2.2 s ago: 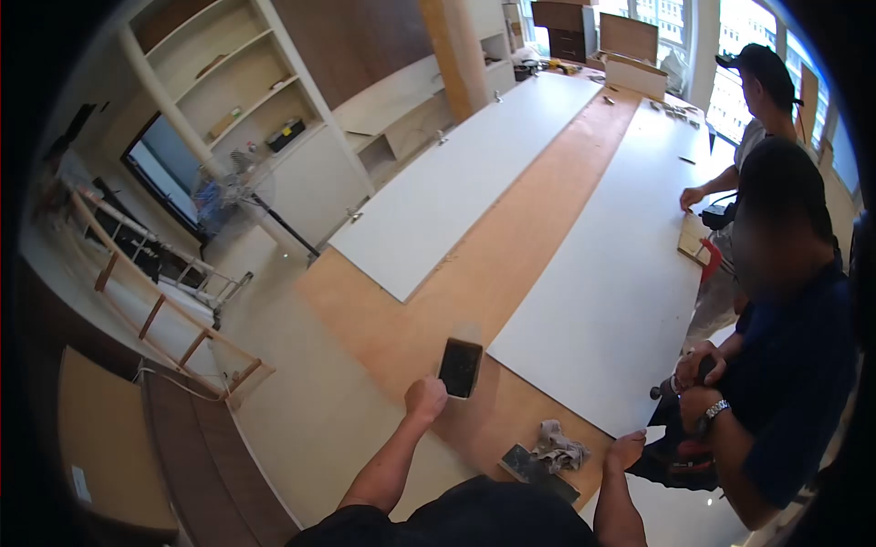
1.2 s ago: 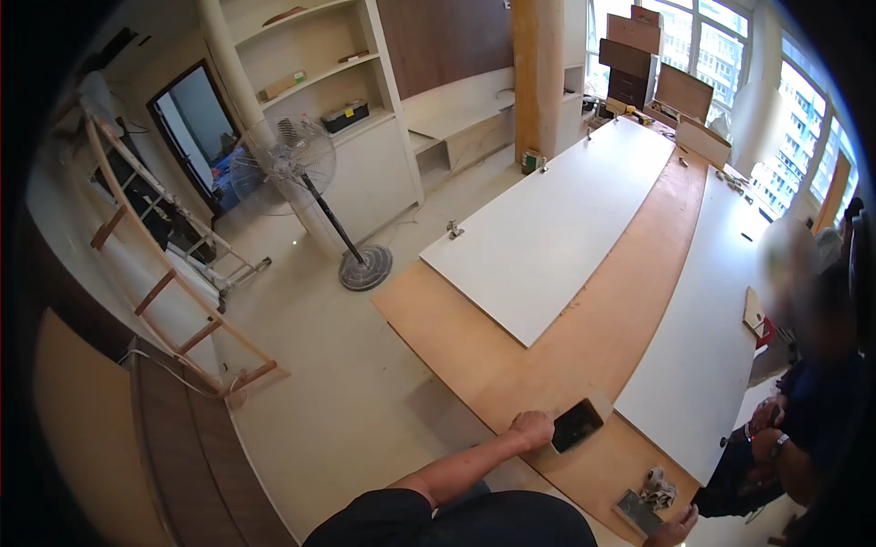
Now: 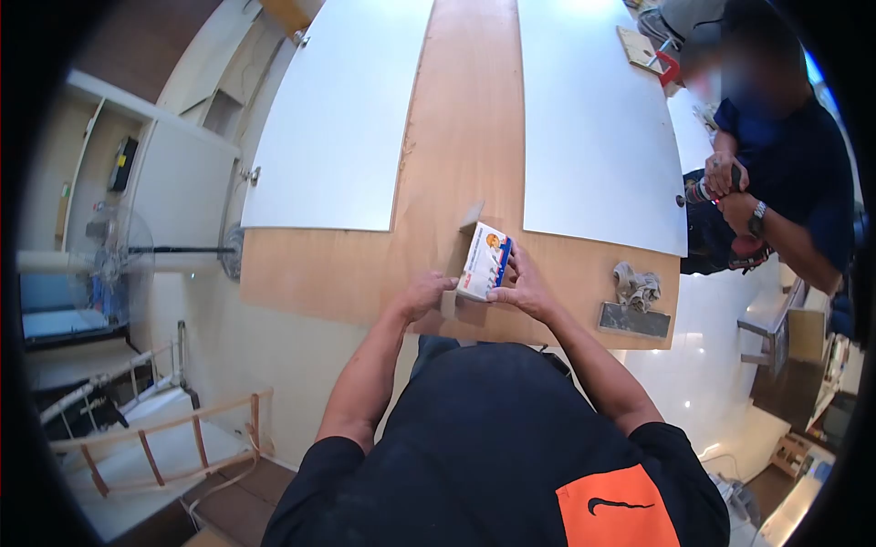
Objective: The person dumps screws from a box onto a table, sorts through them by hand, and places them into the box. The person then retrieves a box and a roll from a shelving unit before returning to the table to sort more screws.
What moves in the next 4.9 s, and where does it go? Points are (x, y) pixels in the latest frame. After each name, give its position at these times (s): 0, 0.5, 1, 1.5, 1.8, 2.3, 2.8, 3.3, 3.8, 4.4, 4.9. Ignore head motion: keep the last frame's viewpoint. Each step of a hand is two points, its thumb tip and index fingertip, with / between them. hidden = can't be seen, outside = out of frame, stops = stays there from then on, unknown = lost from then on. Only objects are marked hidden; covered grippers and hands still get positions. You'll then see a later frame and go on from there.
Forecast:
small cardboard screw box: (483, 261) (483, 262) (461, 245) (542, 232) (525, 228) (466, 161) stops
left hand: (455, 281)/(458, 288) (468, 278)/(473, 286) (432, 256)/(431, 266) (415, 261)/(417, 271) (443, 234)/(452, 247) (443, 164)/(436, 167) (465, 247)/(470, 233) (436, 266)/(439, 260) (433, 266)/(432, 262) (458, 271)/(454, 266) (447, 265)/(444, 259)
right hand: (488, 284)/(508, 234) (489, 253)/(496, 243) (453, 244)/(486, 208) (565, 220)/(558, 210) (558, 228)/(539, 214) (497, 243)/(501, 229) (492, 264)/(496, 265) (494, 265)/(494, 266) (502, 268)/(504, 269) (494, 267)/(493, 266) (495, 278)/(500, 280)

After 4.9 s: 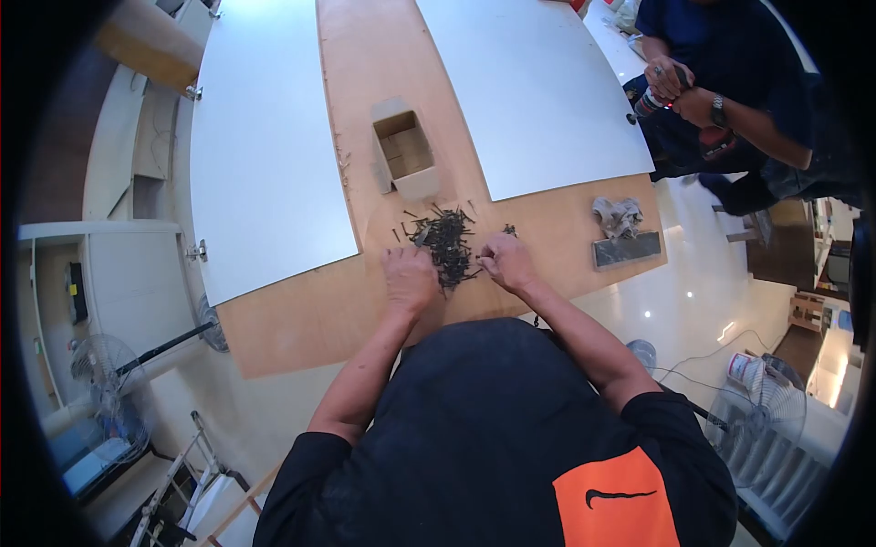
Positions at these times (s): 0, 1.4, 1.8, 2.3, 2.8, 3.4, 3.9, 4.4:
left hand: (430, 266)/(426, 261) (424, 250)/(422, 242) (408, 263)/(404, 260) (429, 246)/(432, 239) (406, 260)/(406, 254) (430, 244)/(428, 243) (430, 257)/(428, 256) (434, 247)/(432, 247)
right hand: (483, 260)/(488, 259) (518, 231)/(520, 229) (541, 227)/(541, 228) (526, 243)/(528, 244) (462, 253)/(444, 239) (490, 256)/(477, 247) (453, 253)/(453, 254) (475, 248)/(474, 251)

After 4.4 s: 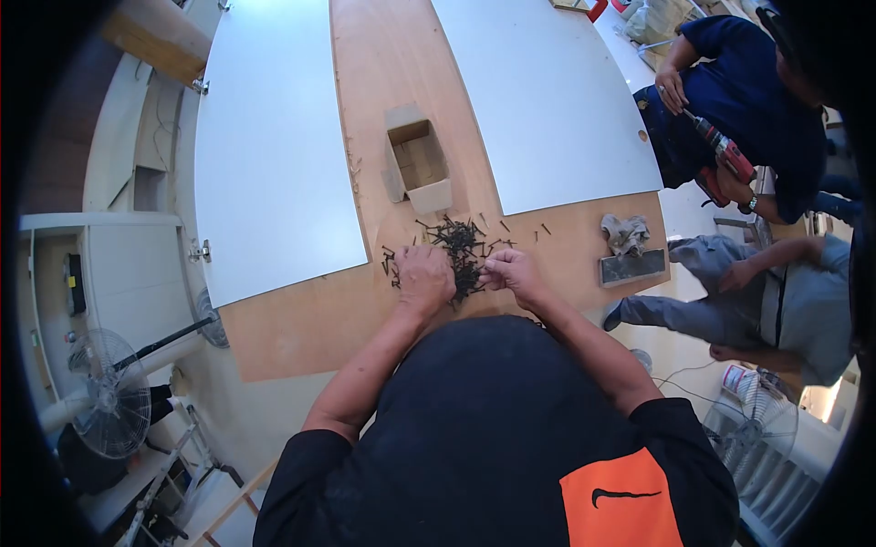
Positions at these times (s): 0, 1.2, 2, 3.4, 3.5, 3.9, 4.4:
pile of black screws: (460, 253) (459, 262) (453, 274) (440, 268) (437, 269) (451, 267) (444, 271)
left hand: (446, 261)/(444, 262) (427, 274)/(431, 261) (427, 275)/(424, 277) (409, 287)/(407, 287) (408, 284)/(407, 284) (428, 270)/(425, 273) (421, 270)/(420, 270)
right hand: (486, 262)/(485, 265) (587, 239)/(583, 231) (482, 273)/(481, 273) (471, 268)/(478, 267) (463, 267)/(471, 266) (478, 275)/(482, 273) (466, 275)/(465, 273)

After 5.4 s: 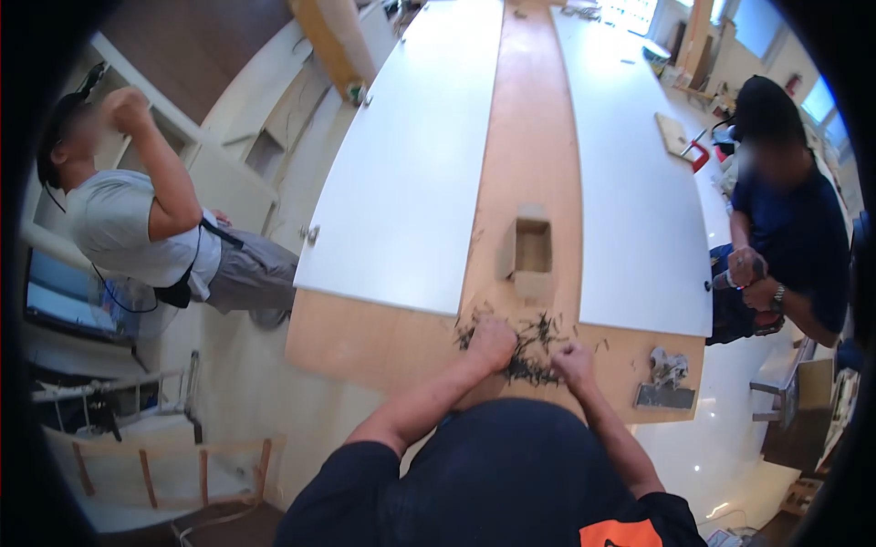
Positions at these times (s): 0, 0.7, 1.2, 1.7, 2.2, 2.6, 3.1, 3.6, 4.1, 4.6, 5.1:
pile of black screws: (527, 353) (532, 352) (505, 341) (505, 341) (505, 341) (505, 341) (526, 354) (505, 342) (513, 349) stops
left hand: (505, 344)/(503, 341) (513, 348)/(508, 343) (557, 386)/(556, 377) (514, 387)/(510, 387) (572, 387)/(569, 379) (569, 385)/(565, 380) (501, 337)/(495, 336) (500, 370)/(497, 370) (501, 347)/(500, 348) (488, 342)/(485, 343) (478, 355)/(479, 352)
right hand: (556, 358)/(556, 357) (568, 371)/(566, 368) (561, 372)/(551, 376) (632, 381)/(629, 373) (607, 365)/(606, 358) (586, 370)/(584, 364) (642, 361)/(642, 357) (532, 364)/(532, 363) stops

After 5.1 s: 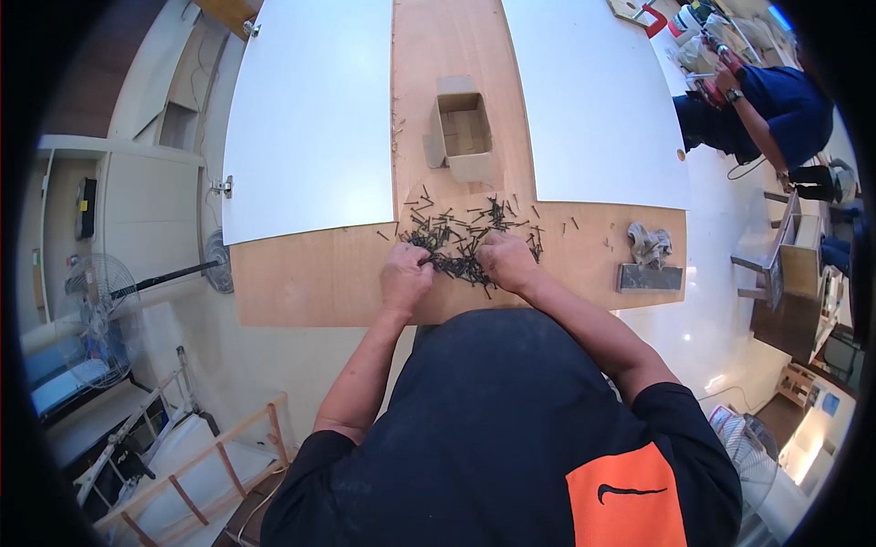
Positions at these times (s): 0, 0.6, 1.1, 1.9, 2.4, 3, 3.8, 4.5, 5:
pile of black screws: (458, 246) (478, 250) (470, 249) (452, 268) (452, 268) (452, 268) (452, 268) (452, 268) (468, 239)
left hand: (426, 261)/(426, 258) (443, 248)/(444, 247) (441, 248)/(440, 244) (406, 274)/(407, 270) (413, 264)/(416, 259) (418, 263)/(418, 262) (406, 267)/(407, 266) (460, 246)/(465, 240) (447, 251)/(441, 251)
right hand: (485, 258)/(489, 260) (518, 245)/(520, 245) (489, 249)/(484, 250) (464, 213)/(465, 214) (495, 211)/(492, 211) (499, 219)/(502, 217) (502, 226)/(502, 225) (488, 229)/(478, 236) (471, 279)/(478, 273)

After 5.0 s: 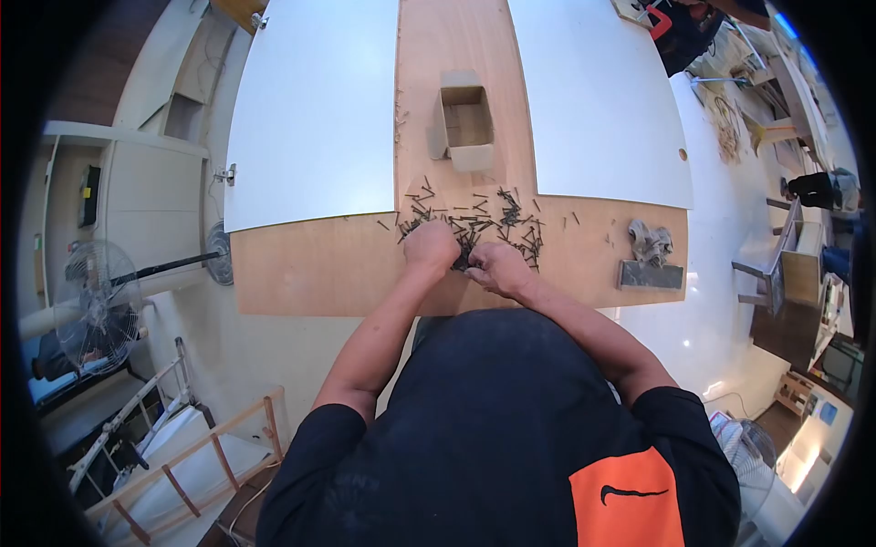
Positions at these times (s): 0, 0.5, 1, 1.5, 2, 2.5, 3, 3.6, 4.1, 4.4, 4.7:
left hand: (446, 242)/(440, 241) (434, 238)/(440, 233) (450, 254)/(446, 255) (447, 245)/(442, 245) (443, 249)/(440, 249) (453, 248)/(448, 249) (444, 243)/(440, 245) (451, 258)/(445, 255) (458, 246)/(454, 247) (455, 248)/(447, 244) (477, 266)/(470, 265)
right hand: (470, 270)/(478, 264) (503, 224)/(508, 225) (480, 259)/(484, 260) (487, 258)/(488, 255) (495, 246)/(497, 244) (472, 256)/(476, 259) (506, 243)/(503, 247) (517, 260)/(513, 262) (519, 270)/(511, 267) (523, 273)/(515, 269) (508, 267)/(498, 271)

